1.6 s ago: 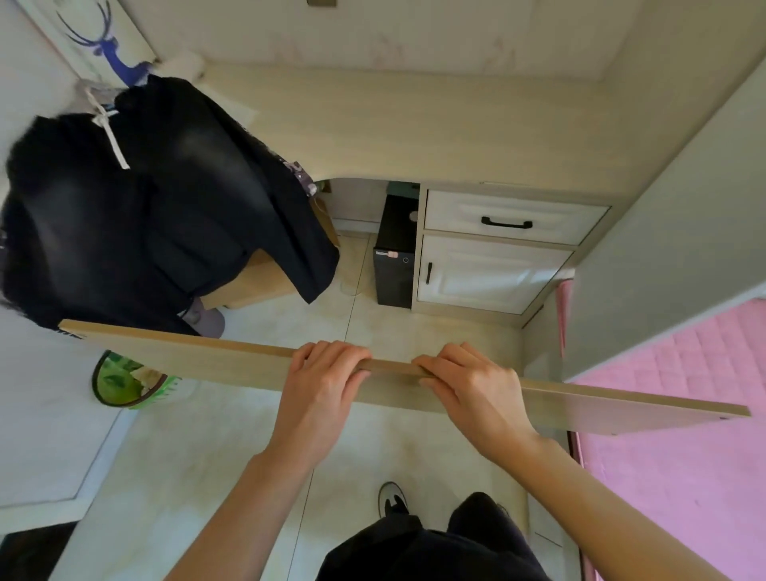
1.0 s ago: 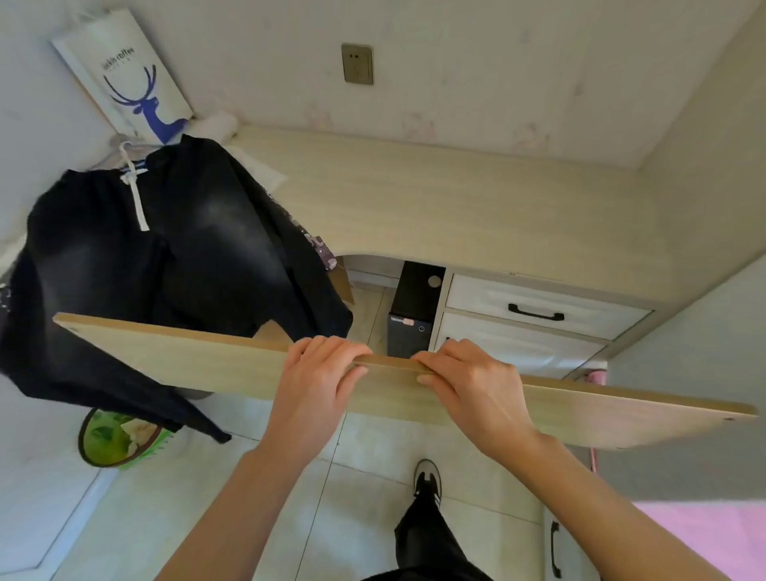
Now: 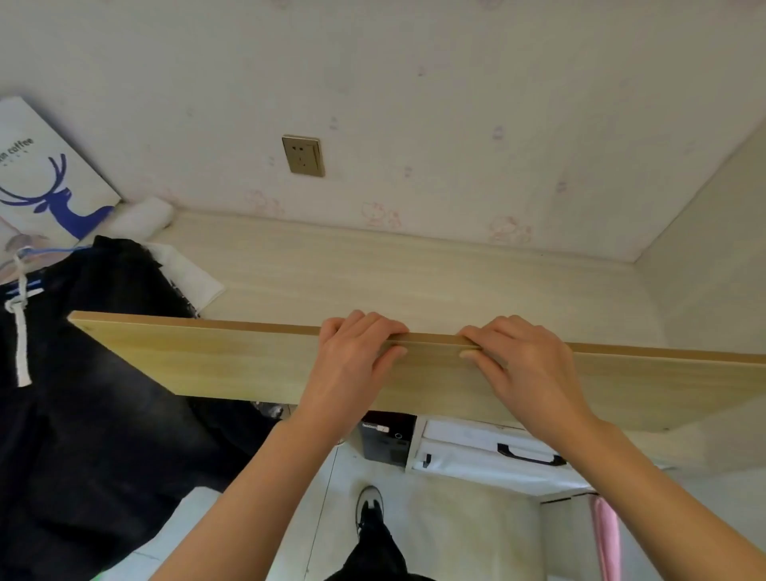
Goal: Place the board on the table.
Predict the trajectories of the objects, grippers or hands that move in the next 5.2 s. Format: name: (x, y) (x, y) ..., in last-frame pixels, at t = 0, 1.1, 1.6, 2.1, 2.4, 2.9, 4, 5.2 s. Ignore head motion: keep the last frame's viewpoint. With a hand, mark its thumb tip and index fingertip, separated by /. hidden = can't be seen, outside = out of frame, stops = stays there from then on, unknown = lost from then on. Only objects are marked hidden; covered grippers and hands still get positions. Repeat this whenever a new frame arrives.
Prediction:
long wooden board: (425, 375) (462, 302) (436, 293) (421, 285) (411, 284) (404, 293) (408, 301) (382, 293)
left hand: (403, 345)/(405, 333) (433, 301)/(440, 292) (411, 299)/(418, 289) (359, 296)/(361, 258) (353, 307)/(348, 282) (351, 315)/(352, 292) (347, 320)/(344, 303) (302, 313)/(295, 296)
right hand: (466, 348)/(460, 333) (486, 306)/(477, 293) (460, 300)/(453, 290) (447, 283)/(452, 269) (438, 287)/(451, 270) (436, 294)/(450, 282) (432, 336)/(444, 322) (417, 340)/(427, 319)

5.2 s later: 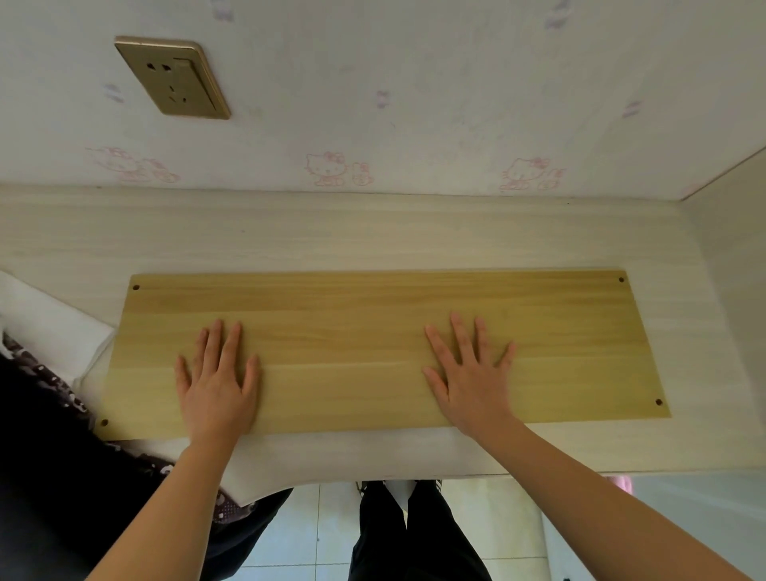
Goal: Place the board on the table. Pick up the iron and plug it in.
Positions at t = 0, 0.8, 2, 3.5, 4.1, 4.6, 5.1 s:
long wooden board: (383, 350) (371, 357) (400, 485) hidden hidden hidden hidden
left hand: (252, 357)/(232, 326) (257, 352)/(240, 321) outside outside outside outside outside
right hand: (427, 367)/(434, 329) (426, 362)/(436, 321) outside outside outside outside outside

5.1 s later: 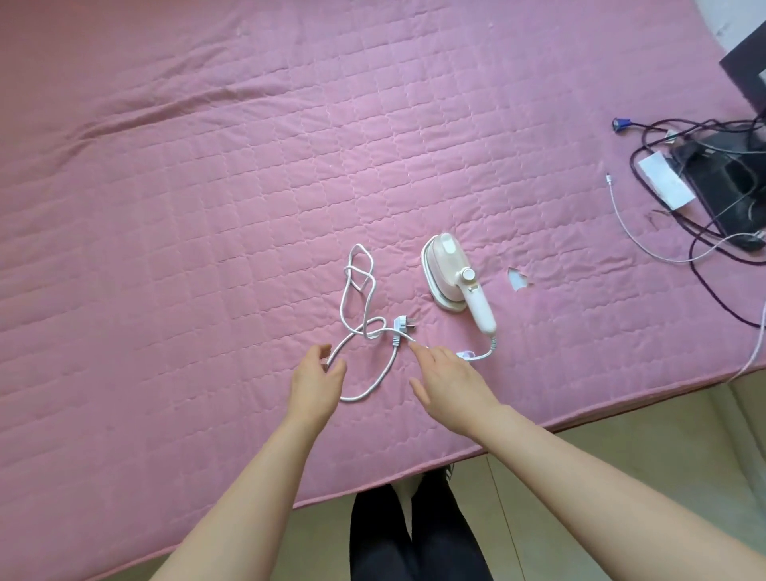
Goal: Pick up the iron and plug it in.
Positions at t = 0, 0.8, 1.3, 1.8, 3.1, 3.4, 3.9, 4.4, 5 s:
white power cord with plug: (369, 327) (356, 324) (349, 341) (354, 366) (405, 391) (405, 383) (407, 381) (398, 388) (410, 357)
left hand: (340, 361)/(331, 346) (351, 255)/(348, 279) (330, 285)/(328, 282) (325, 339)/(317, 300) (392, 396)/(393, 363) (427, 405)/(390, 355) (399, 387)/(394, 376) (408, 381)/(407, 384) (417, 342)/(423, 337)
right hand: (412, 376)/(412, 343) (357, 326)/(362, 335) (370, 364)/(380, 370) (381, 376)/(402, 382) (417, 380)/(426, 365) (409, 378)/(424, 368) (452, 366)/(440, 361) (462, 335)/(453, 334) (463, 300)/(480, 289)

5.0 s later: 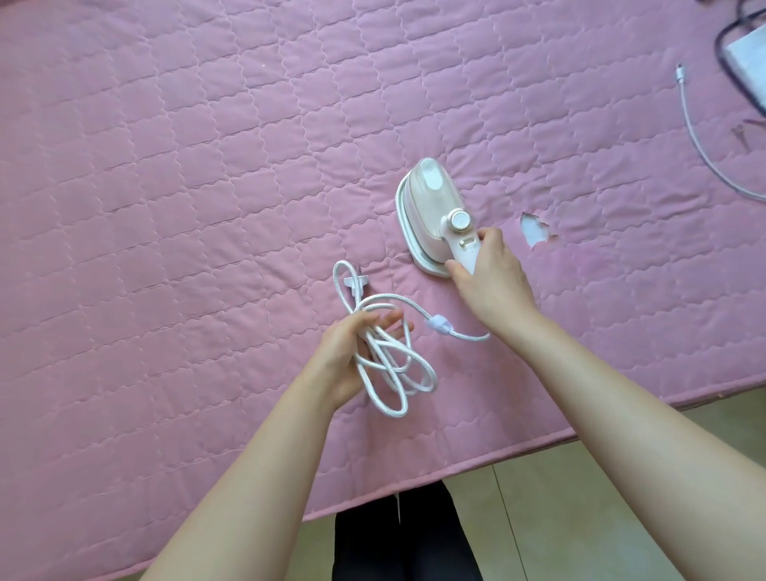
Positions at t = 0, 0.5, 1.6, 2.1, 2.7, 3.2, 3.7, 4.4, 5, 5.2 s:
small white handheld iron: (444, 219) (446, 220) (447, 228) (418, 266) hidden hidden hidden hidden hidden hidden
white iron resting base: (416, 240) (416, 240) (406, 254) (324, 326) outside hidden hidden hidden hidden hidden
white power cord with plug: (377, 341) (374, 278) (384, 290) (287, 411) outside hidden hidden hidden hidden hidden
left hand: (381, 322)/(391, 315) (386, 263)/(373, 254) (397, 268)/(393, 268) (308, 364)/(298, 377) outside unknown
right hand: (450, 260)/(476, 242) (458, 267)/(478, 262) (458, 274)/(476, 276) (431, 344)/(462, 349) unknown

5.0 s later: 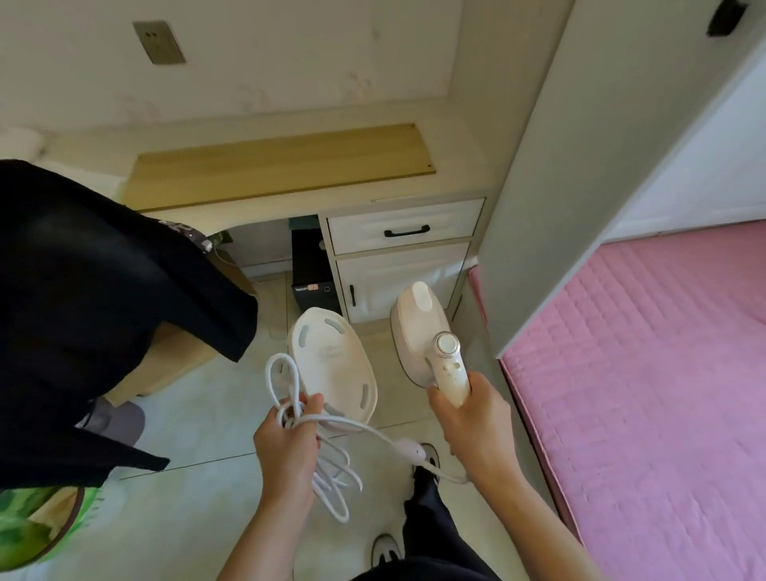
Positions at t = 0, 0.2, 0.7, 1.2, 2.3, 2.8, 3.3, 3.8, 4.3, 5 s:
small white handheld iron: (430, 341) (421, 299) (409, 196) (386, 158) (399, 138) (404, 145) (393, 147) (377, 156) (376, 159) (369, 141)
white iron resting base: (334, 367) (333, 314) (341, 211) (323, 159) (356, 151) (369, 151) (358, 147) stops
white power cord with plug: (314, 435) (315, 369) (331, 244) (311, 179) (340, 160) (351, 160) (337, 161) (320, 164) (318, 164) (308, 140)
left hand: (318, 394)/(318, 399) (322, 335)/(322, 341) (334, 217)/(333, 220) (316, 160)/(315, 165) (346, 146)/(344, 153) (359, 151)/(357, 153) (339, 156)/(343, 151) (320, 158)/(324, 153) (319, 158)/(324, 154) (317, 133)/(314, 130)
right hand: (433, 390)/(445, 397) (424, 331)/(435, 338) (416, 199)/(424, 205) (381, 151)/(389, 156) (386, 122)/(394, 123) (394, 128)/(402, 130) (385, 132)/(393, 135) (368, 138)/(377, 143) (366, 143)/(375, 146) (347, 115)/(359, 106)

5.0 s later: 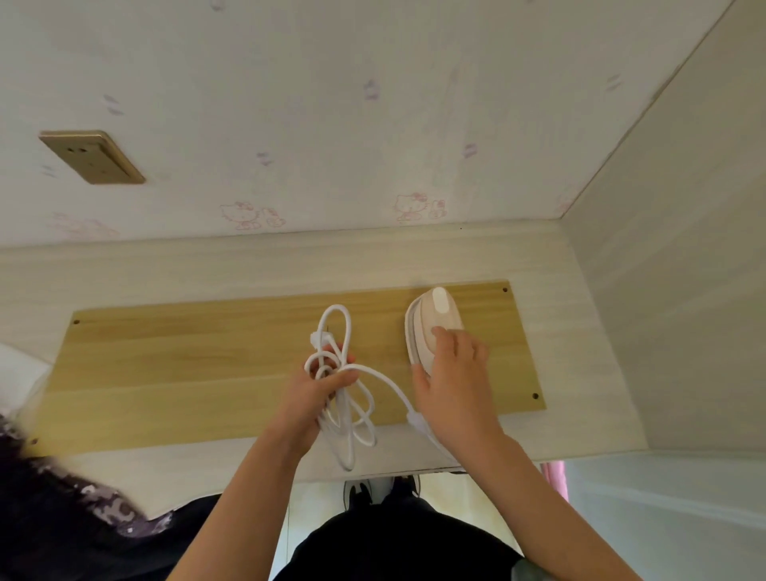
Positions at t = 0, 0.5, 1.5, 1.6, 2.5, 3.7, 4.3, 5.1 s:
small white handheld iron: (440, 338) (459, 338) stops
white power cord with plug: (340, 386) (318, 369) (161, 372) (138, 369) (58, 378) (88, 295) (107, 294) (104, 281)
left hand: (357, 374)/(353, 357) (246, 336)/(294, 330) (71, 260)/(83, 252) (67, 259)/(77, 250) (32, 265)/(45, 259) (47, 189)/(47, 173) (80, 188)/(68, 172) (79, 190)/(68, 171)
right hand: (416, 359)/(438, 328) (384, 334)/(385, 361) (222, 342)/(237, 360) (164, 365)/(187, 372) (119, 232)/(125, 244) (81, 197)/(83, 201) (107, 194)/(110, 198) (104, 196)/(111, 204)

